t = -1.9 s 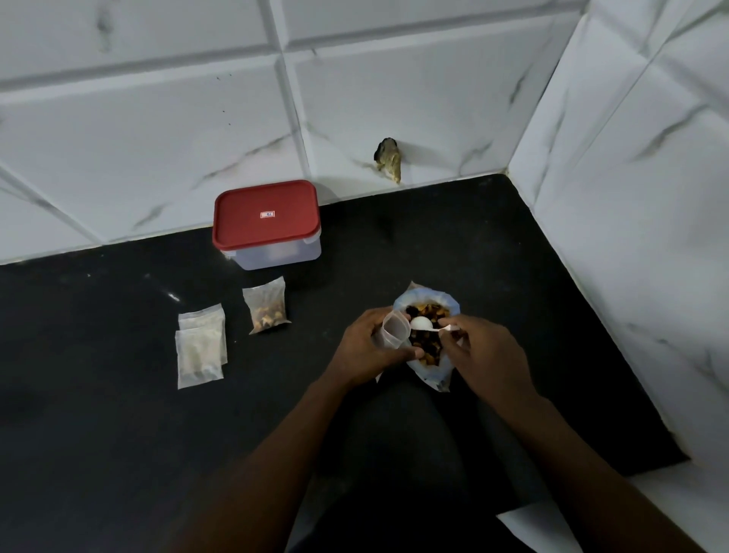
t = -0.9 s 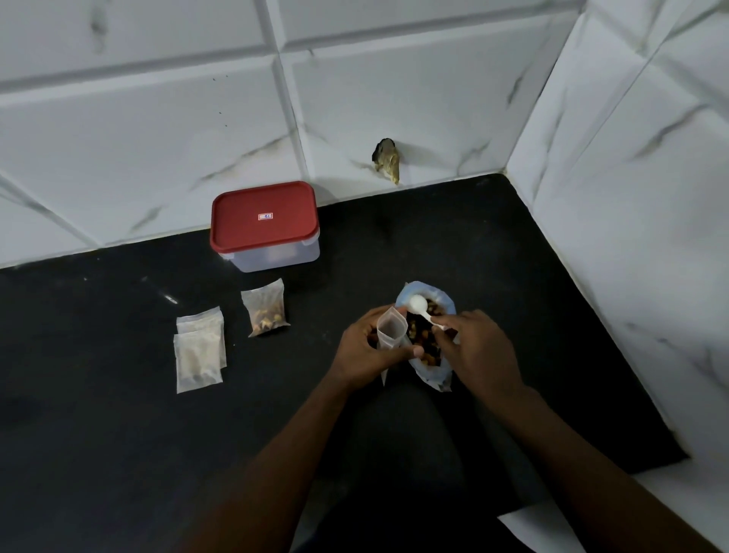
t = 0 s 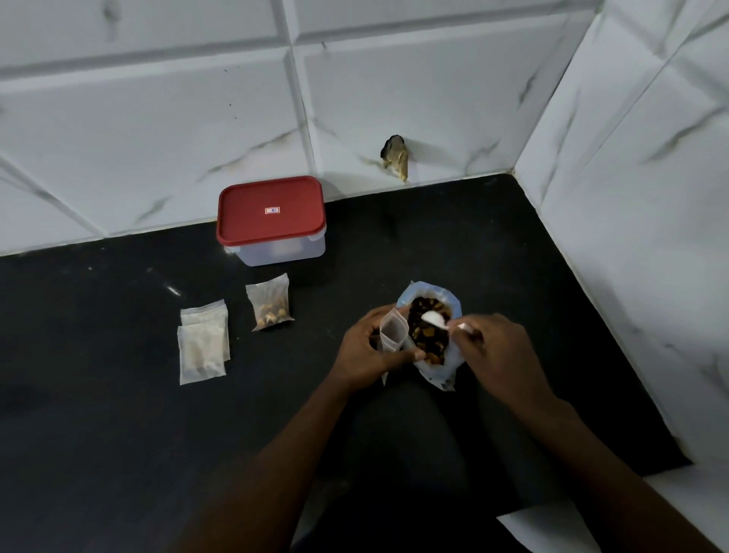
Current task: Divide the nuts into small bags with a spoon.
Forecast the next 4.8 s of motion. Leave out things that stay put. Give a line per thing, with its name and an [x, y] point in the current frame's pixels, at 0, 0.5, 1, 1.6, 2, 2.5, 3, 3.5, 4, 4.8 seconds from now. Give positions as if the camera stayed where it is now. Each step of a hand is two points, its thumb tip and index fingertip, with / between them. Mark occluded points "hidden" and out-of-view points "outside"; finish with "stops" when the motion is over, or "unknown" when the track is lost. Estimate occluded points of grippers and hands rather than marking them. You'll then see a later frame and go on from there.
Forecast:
white plastic spoon: [444, 325] [438, 324] [439, 329] [429, 332] [429, 330] [431, 329] [434, 329] [439, 318] [421, 308] [405, 325]
small clear zip bag: [393, 334] [384, 341] [394, 344] [399, 349] [399, 348] [395, 347] [392, 346] [381, 339] [378, 326] [386, 326]
left hand: [420, 351]/[403, 306] [411, 356]/[400, 315] [413, 362]/[401, 320] [412, 365]/[397, 324] [412, 364]/[400, 323] [408, 363]/[400, 318] [406, 363]/[400, 319] [401, 354]/[386, 316] [400, 340]/[388, 305] [405, 338]/[398, 309]
right hand: [452, 333]/[449, 328] [448, 336]/[442, 325] [443, 336]/[438, 329] [447, 329]/[438, 326] [452, 333]/[440, 329] [457, 332]/[445, 329] [463, 331]/[447, 329] [469, 324]/[452, 321] [452, 311]/[436, 309] [421, 338]/[411, 319]

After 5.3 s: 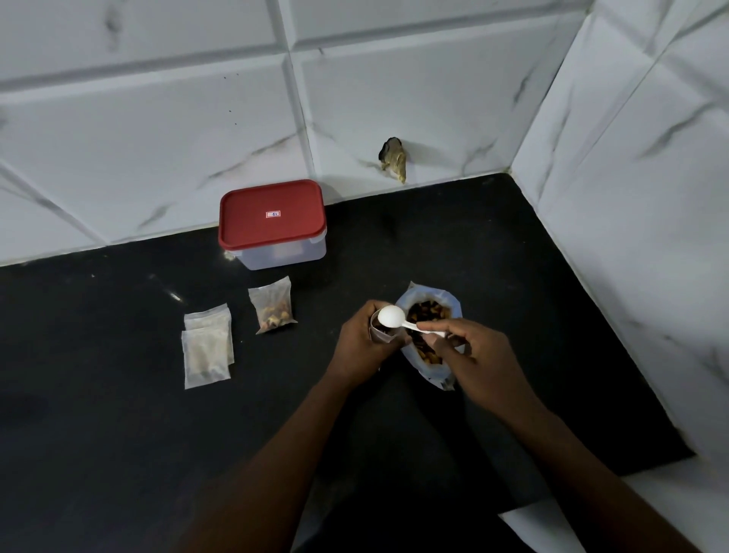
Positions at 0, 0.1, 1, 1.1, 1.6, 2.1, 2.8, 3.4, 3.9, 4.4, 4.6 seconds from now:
white plastic spoon: [407, 324] [405, 322] [449, 323] [444, 322] [427, 334] [426, 332] [439, 316] [400, 335] [416, 326] [451, 315] [442, 320]
left hand: [406, 337]/[396, 313] [404, 335]/[396, 312] [397, 352]/[388, 320] [398, 353]/[389, 320] [403, 353]/[392, 324] [405, 353]/[395, 324] [405, 346]/[396, 318] [404, 346]/[391, 317] [403, 349]/[391, 317] [405, 353]/[391, 323] [404, 362]/[392, 328]
right hand: [431, 338]/[420, 323] [433, 337]/[422, 322] [463, 325]/[455, 322] [452, 327]/[445, 316] [438, 329]/[431, 328] [448, 331]/[435, 332] [468, 321]/[452, 319] [417, 351]/[407, 335] [446, 334]/[432, 327] [461, 319]/[455, 313] [447, 326]/[440, 319]

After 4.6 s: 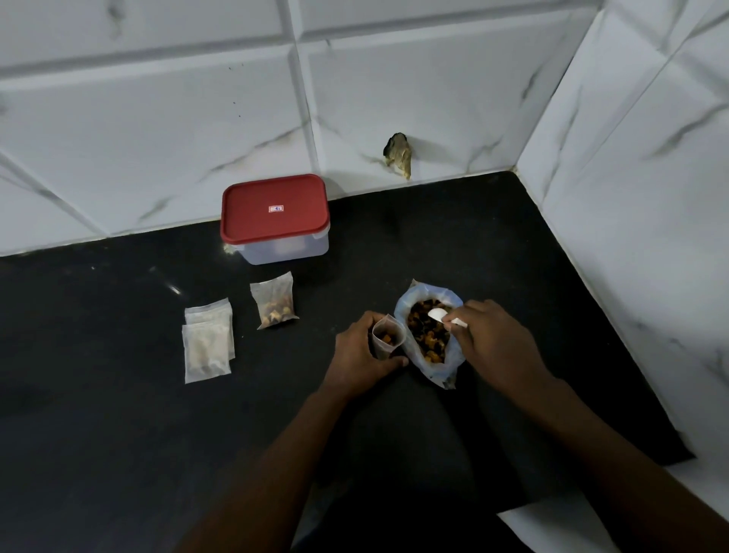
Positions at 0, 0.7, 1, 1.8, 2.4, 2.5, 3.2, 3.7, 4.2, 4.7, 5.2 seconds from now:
white plastic spoon: [445, 318] [439, 330] [434, 328] [431, 328] [434, 324] [438, 324] [428, 323] [442, 319] [406, 337] [403, 339] [452, 309]
left hand: [406, 360]/[394, 325] [410, 351]/[399, 330] [410, 350]/[400, 332] [411, 354]/[402, 334] [412, 356]/[405, 336] [409, 355]/[402, 336] [400, 355]/[400, 331] [399, 351]/[393, 330] [413, 349]/[399, 327] stops
right hand: [450, 324]/[443, 317] [444, 325]/[440, 325] [447, 326]/[440, 322] [448, 326]/[439, 323] [456, 325]/[443, 322] [460, 327]/[447, 323] [450, 321]/[439, 318] [468, 324]/[452, 319] [421, 343]/[415, 333] [419, 353]/[413, 338] [460, 317]/[459, 311]

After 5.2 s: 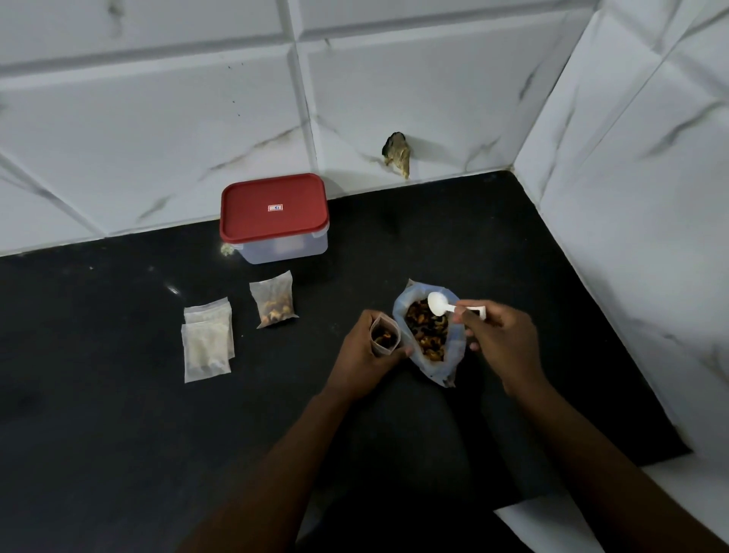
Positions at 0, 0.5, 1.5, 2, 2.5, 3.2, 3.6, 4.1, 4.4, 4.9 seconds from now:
white plastic spoon: [451, 307] [427, 328] [422, 331] [430, 326] [425, 321] [404, 335] [445, 321] [434, 336] stops
small clear zip bag: [384, 336] [386, 335] [384, 335] [386, 335] [383, 338] [385, 341] [382, 339] [361, 341] [337, 346] [320, 370]
left hand: [408, 348]/[396, 322] [407, 347]/[395, 321] [403, 353]/[392, 323] [405, 350]/[394, 323] [405, 349]/[395, 326] [407, 352]/[394, 327] [403, 353]/[392, 330] [390, 359]/[362, 330] [364, 371]/[338, 330] [306, 365]/[309, 357]
right hand: [460, 314]/[458, 308] [433, 334]/[425, 325] [436, 326]/[430, 324] [447, 325]/[438, 324] [448, 320]/[436, 317] [426, 347]/[420, 333] [463, 330]/[462, 317] [367, 364]/[380, 343] [357, 361]/[353, 347] [344, 359]/[331, 339]

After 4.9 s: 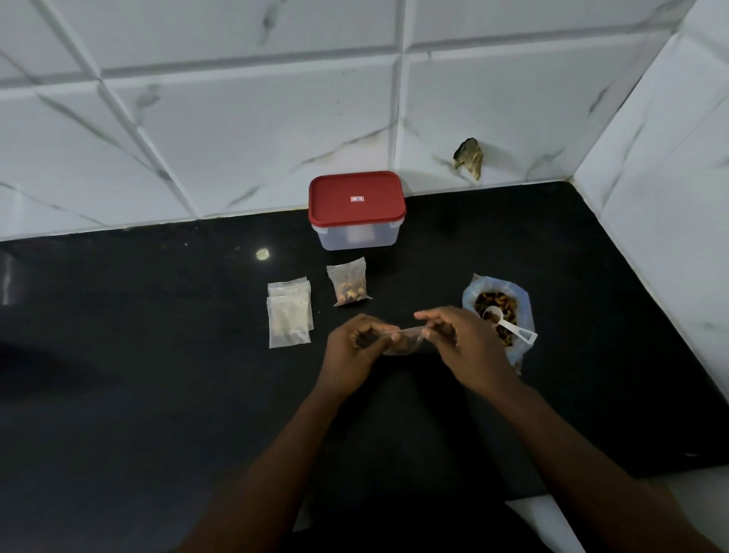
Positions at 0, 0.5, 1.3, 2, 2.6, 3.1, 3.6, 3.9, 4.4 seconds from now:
small clear zip bag: [406, 340] [393, 339] [390, 338] [384, 335] [358, 311] [350, 296] stops
left hand: [390, 335]/[395, 328] [382, 328]/[384, 326] [386, 328]/[389, 327] [372, 322]/[374, 323] [338, 305]/[338, 301] [326, 280]/[328, 276] [319, 282]/[320, 276] [291, 299]/[290, 292] [274, 317]/[266, 308]
right hand: [427, 332]/[417, 313] [403, 333]/[405, 321] [401, 326]/[398, 325] [402, 320]/[400, 319] [374, 294]/[373, 294] [364, 273]/[364, 269] [370, 268]/[368, 260] [341, 300]/[339, 296] [297, 321]/[309, 308]

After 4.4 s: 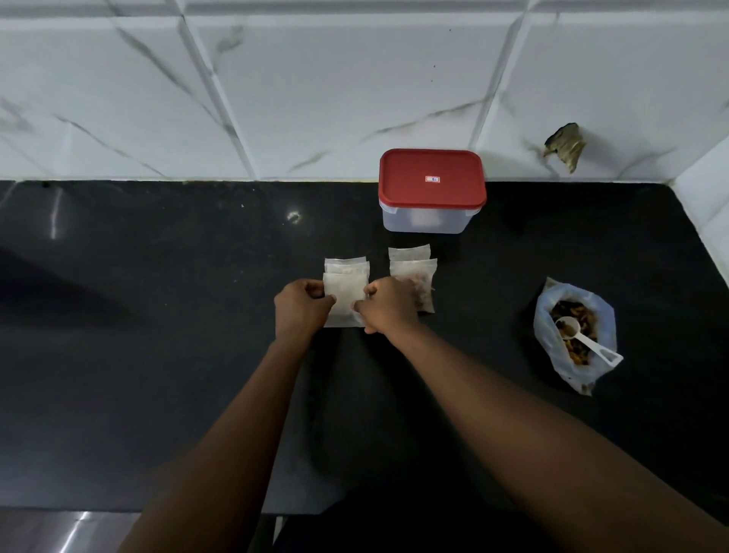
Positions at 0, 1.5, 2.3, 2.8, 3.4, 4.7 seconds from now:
white plastic spoon: [585, 340] [585, 340] hidden hidden hidden [568, 319]
small clear zip bag: [345, 299] [549, 324] [662, 327] [653, 323] [654, 318] [647, 325]
left hand: [331, 296]/[322, 284] [492, 329]/[485, 270] [566, 337]/[555, 283] [553, 342]/[547, 294] [556, 329]/[541, 296] [576, 343]/[561, 304]
right hand: [355, 303]/[366, 290] [504, 302]/[497, 301] [565, 300]/[574, 295] [541, 324]/[555, 327] [561, 318]/[563, 306] [597, 331]/[597, 328]

